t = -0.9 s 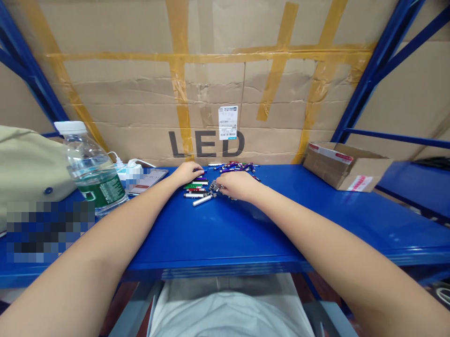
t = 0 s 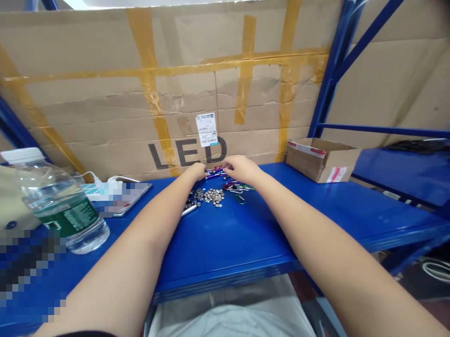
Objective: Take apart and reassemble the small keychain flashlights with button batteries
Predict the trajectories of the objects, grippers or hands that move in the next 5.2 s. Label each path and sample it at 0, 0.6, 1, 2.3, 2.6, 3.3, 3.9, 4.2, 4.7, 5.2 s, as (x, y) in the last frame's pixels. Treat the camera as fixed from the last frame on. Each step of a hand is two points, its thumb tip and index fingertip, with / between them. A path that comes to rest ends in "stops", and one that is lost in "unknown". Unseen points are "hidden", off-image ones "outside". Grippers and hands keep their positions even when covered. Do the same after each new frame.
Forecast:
blue keychain flashlight: (216, 173) (213, 173) (207, 173) (202, 176) (203, 176) (202, 174) (202, 171) (204, 178) stops
flashlight end cap with keychain clip: hidden hidden hidden hidden hidden hidden (209, 168) (219, 167) (233, 184) hidden
left hand: (208, 175)/(206, 174) (201, 169)/(206, 170) (201, 169)/(203, 167) (201, 176)/(205, 173) (204, 178)/(208, 173) (206, 176)/(209, 170) (203, 173)/(207, 168) (212, 180)/(216, 175) (208, 183)/(211, 179) (207, 185)/(209, 179)
right hand: (226, 169)/(223, 170) (216, 177)/(212, 168) (214, 177)/(214, 181) (207, 177)/(211, 184) (210, 179)/(213, 181) (211, 172)/(213, 179) (210, 165)/(210, 172) (219, 160)/(221, 171) (236, 187)/(244, 188) (209, 180)/(211, 187)

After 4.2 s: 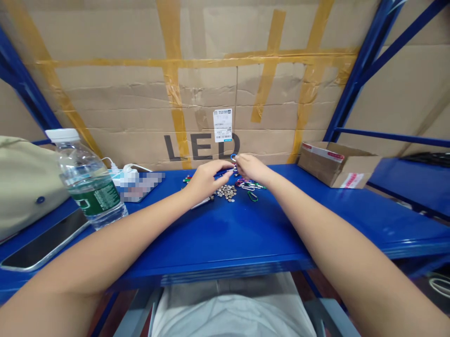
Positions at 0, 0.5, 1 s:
flashlight end cap with keychain clip: (235, 163) (246, 181) hidden
left hand: (230, 174)/(234, 170) (224, 178)/(227, 174) (222, 179)/(225, 174)
right hand: (236, 156)/(237, 167) (249, 184)/(257, 186) (225, 175)/(227, 181)

